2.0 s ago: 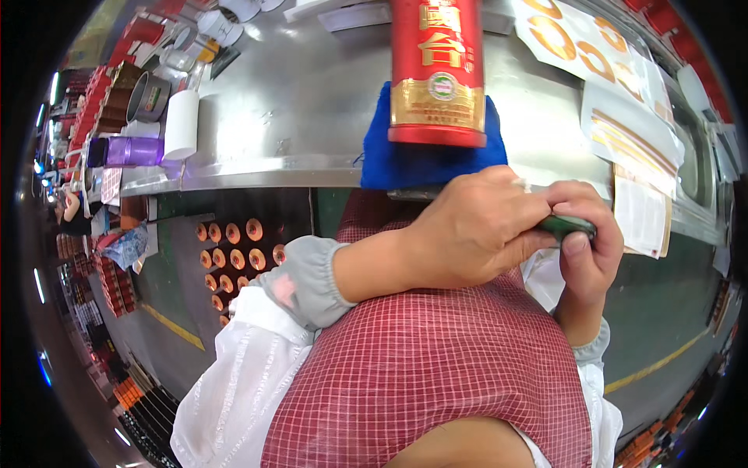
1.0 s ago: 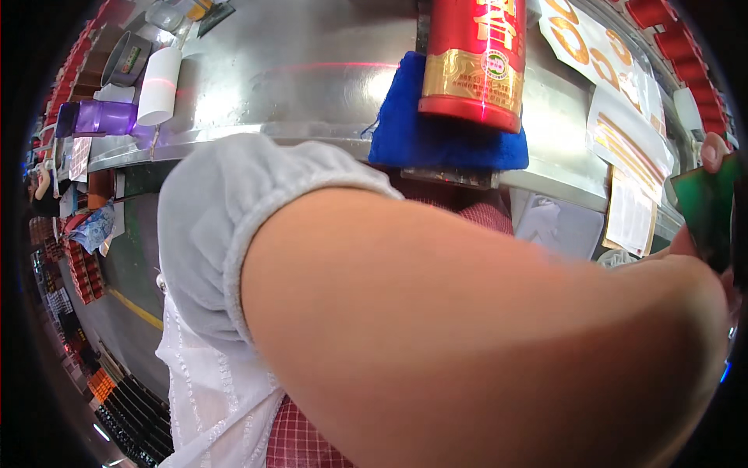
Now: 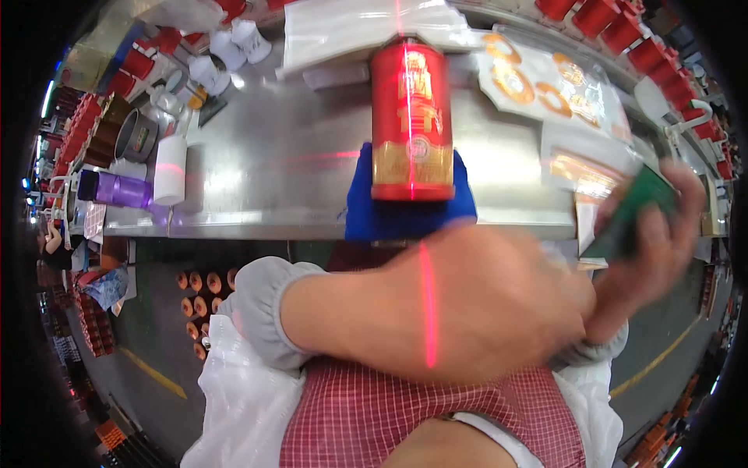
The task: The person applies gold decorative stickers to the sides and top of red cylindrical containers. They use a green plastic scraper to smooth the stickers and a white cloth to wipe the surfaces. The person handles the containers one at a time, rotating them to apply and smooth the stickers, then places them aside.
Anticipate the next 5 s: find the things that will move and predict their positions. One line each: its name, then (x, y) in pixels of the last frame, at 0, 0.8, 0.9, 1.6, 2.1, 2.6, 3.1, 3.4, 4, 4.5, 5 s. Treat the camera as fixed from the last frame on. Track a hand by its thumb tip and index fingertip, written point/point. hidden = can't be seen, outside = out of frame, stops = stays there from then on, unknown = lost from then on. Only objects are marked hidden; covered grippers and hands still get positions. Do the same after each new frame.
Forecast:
green plastic scraper: (631, 214) (461, 209) (458, 214) (460, 201) (465, 187) (438, 109) (438, 179) (463, 167) (459, 189) (468, 155) (462, 145)
white cloth: hidden (362, 148) (362, 147) (362, 146) (359, 149) (358, 141) (363, 142) (362, 145) (357, 148) (369, 194) (360, 145)
left hand: (533, 313)/(541, 290) (427, 207)/(375, 131) (427, 206)/(374, 130) (431, 214)/(372, 125) (423, 212)/(367, 129) (422, 208)/(377, 127) (428, 207)/(382, 129) (424, 206)/(378, 130) (424, 210)/(370, 128) (390, 214)/(388, 186) (424, 210)/(382, 132)
right hand: (639, 193)/(644, 148) (459, 216)/(459, 198) (461, 195)/(462, 177) (464, 180)/(465, 163) (453, 191)/(460, 173) (430, 143)/(430, 120) (433, 166)/(444, 148) (449, 194)/(443, 171) (456, 179)/(465, 162) (462, 155)/(472, 151) (453, 180)/(454, 160)

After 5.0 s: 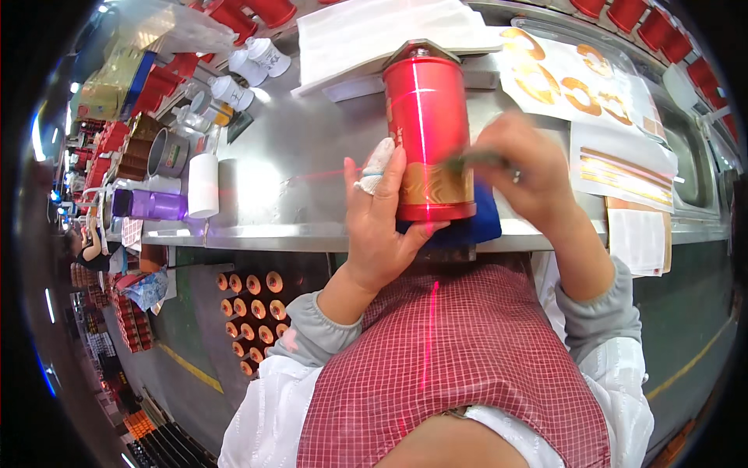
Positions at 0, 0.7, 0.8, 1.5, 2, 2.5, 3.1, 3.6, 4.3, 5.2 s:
green plastic scraper: (477, 160) (488, 145) (475, 193) (463, 178) (469, 213) (475, 215) (477, 161) (472, 173) (484, 167) (471, 222)
white cloth: (376, 165) (374, 172) (375, 169) (374, 168) (373, 178) (373, 174) (372, 181) (373, 177) (385, 214) (375, 174)
left hand: (444, 226)/(397, 151) (440, 228)/(385, 156) (446, 228)/(386, 153) (446, 223)/(383, 149) (442, 223)/(385, 155) (440, 224)/(383, 153) (440, 227)/(382, 155) (440, 224)/(381, 154) (430, 242)/(410, 209) (440, 223)/(385, 155)
right hand: (470, 197)/(468, 178) (476, 190)/(477, 168) (473, 183)/(474, 162) (476, 185)/(479, 168) (474, 195)/(470, 178) (478, 211)/(477, 193) (483, 171)/(487, 151) (479, 184)/(482, 168) (476, 184)/(482, 163) (474, 202)/(474, 185)

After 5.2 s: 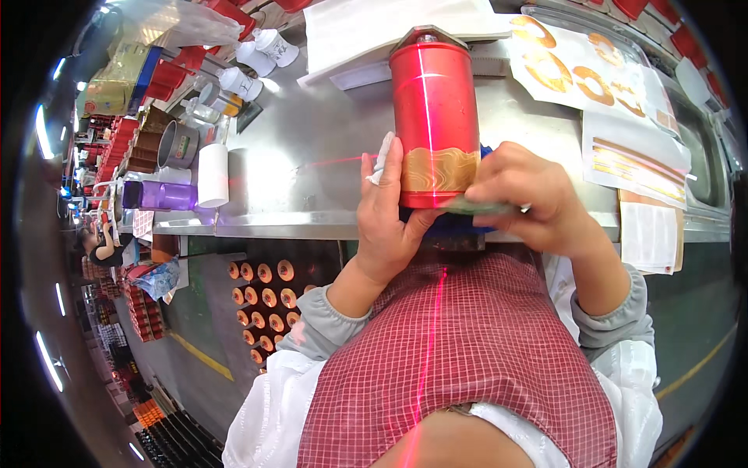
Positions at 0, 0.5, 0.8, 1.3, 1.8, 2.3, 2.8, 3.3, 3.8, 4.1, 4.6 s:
green plastic scraper: (479, 207) (477, 178) (456, 136) (482, 177) (485, 186) (479, 176) (486, 153) (506, 173) (502, 171) (503, 171) (515, 179)
white cloth: (381, 158) (382, 159) (381, 160) (378, 155) (375, 167) (375, 174) (376, 173) (369, 173) (379, 150) (386, 135) (400, 107)
left hand: (447, 208)/(391, 139) (444, 206)/(388, 138) (446, 205)/(388, 138) (448, 210)/(387, 138) (440, 209)/(385, 138) (435, 207)/(384, 139) (432, 207)/(386, 140) (414, 204)/(388, 142) (432, 161)/(402, 117) (440, 148)/(403, 113) (413, 154)/(435, 101)
right hand: (482, 186)/(482, 169) (467, 190)/(469, 169) (454, 164)/(468, 146) (488, 177)/(492, 157) (481, 181)/(484, 163) (482, 169)/(484, 155) (483, 156)/(488, 142) (503, 165)/(505, 170) (497, 168)/(502, 167) (500, 167)/(504, 165) (514, 170)/(517, 163)

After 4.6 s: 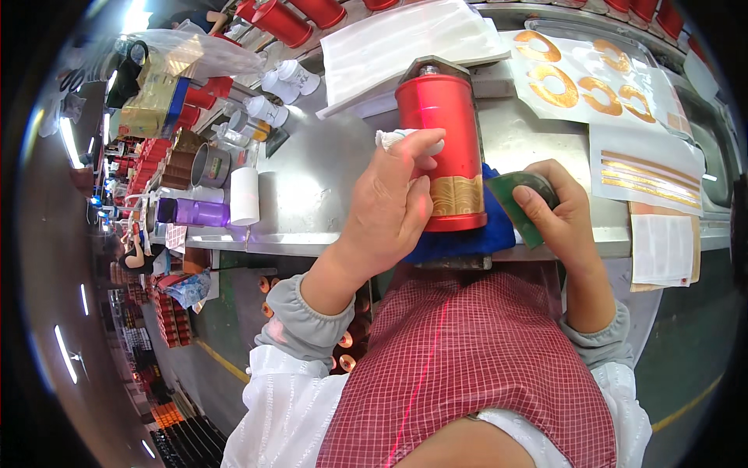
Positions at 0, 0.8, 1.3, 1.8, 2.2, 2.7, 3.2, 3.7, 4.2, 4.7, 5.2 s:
green plastic scraper: (519, 201) (524, 190) (492, 168) (490, 167) (493, 174) (493, 176) (493, 176) (494, 178) (531, 159) (525, 189) (491, 173)
white cloth: (403, 140) hidden hidden hidden hidden hidden hidden hidden (383, 144) (444, 145) (389, 134)
left hand: (418, 183)/(434, 134) (420, 191)/(386, 124) (423, 185)/(414, 128) (440, 177)/(412, 125) (442, 186)/(419, 129) (424, 187)/(414, 138) (446, 179)/(420, 134) (432, 189)/(414, 140) (417, 184)/(386, 125) (452, 195)/(482, 139) (414, 186)/(433, 150)
right hand: (517, 193)/(521, 185) (525, 182)/(519, 165) (468, 185)/(457, 146) (458, 187)/(460, 147) (468, 201)/(462, 153) (471, 201)/(466, 144) (468, 202)/(463, 144) (471, 204)/(463, 144) (516, 170)/(513, 129) (525, 183)/(530, 158) (488, 169)/(480, 145)

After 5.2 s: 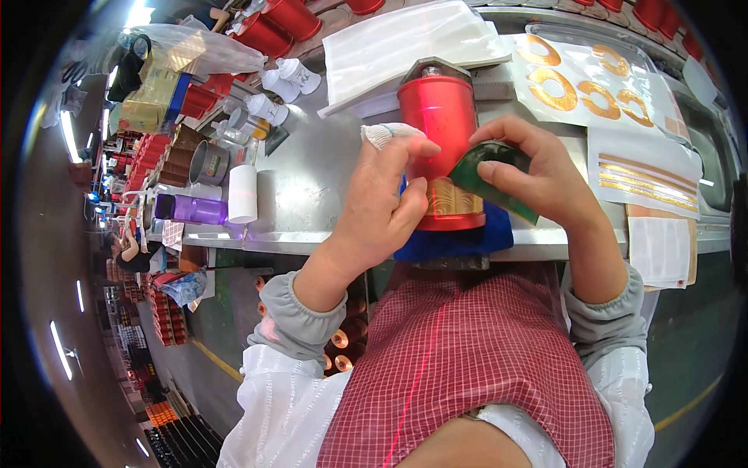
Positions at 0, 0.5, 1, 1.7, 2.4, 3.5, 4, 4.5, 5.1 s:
white cloth: (390, 133) (383, 141) (391, 154) (407, 171) (406, 175) (444, 186) (415, 225) (408, 183) (388, 162)
left hand: (415, 186)/(434, 150) (404, 203)/(402, 196) (418, 207)/(416, 193) (454, 227)/(425, 160) (458, 225)/(422, 162) (465, 230)/(461, 187) (445, 254)/(438, 231) (449, 227)/(439, 177) (450, 196)/(406, 136)
right hand: (487, 169)/(480, 145) (493, 177)/(484, 139) (454, 178)/(470, 124) (462, 189)/(484, 194) (477, 181)/(489, 192) (481, 231)/(487, 177) stops

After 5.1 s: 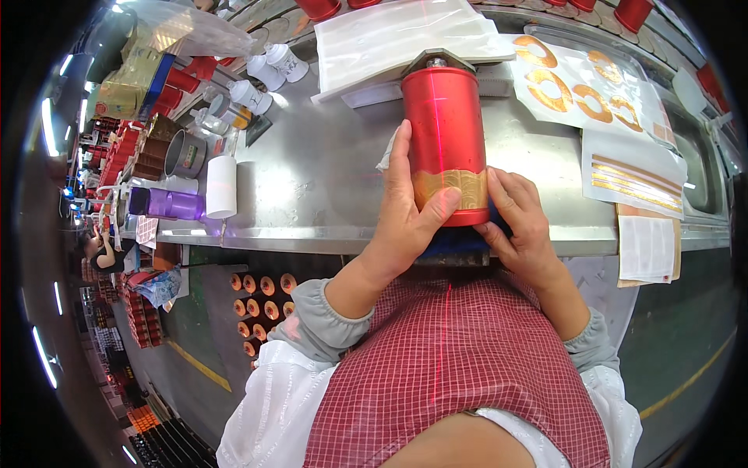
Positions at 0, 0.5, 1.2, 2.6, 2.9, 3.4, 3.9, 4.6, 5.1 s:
green plastic scraper: hidden hidden (500, 161) (506, 199) (504, 203) (511, 204) (514, 205) (469, 117) (508, 145)
white cloth: (388, 153) (387, 151) (386, 149) (407, 173) (410, 177) (420, 205) (438, 166) (398, 198) (439, 183)
left hand: (455, 190)/(406, 128) (449, 185)/(405, 127) (421, 186)/(408, 141) (460, 234)/(435, 162) (462, 233)/(438, 165) (457, 235)/(450, 190) (465, 234)/(461, 174) (431, 237)/(405, 194) (438, 222)/(449, 175)
right hand: (480, 226)/(487, 171) (479, 226)/(486, 173) (499, 156)/(497, 136) (506, 185)/(503, 172) (507, 188)/(501, 177) (516, 190)/(510, 180) (517, 193)/(513, 182) (462, 147)/(455, 124) (503, 148)/(507, 128)

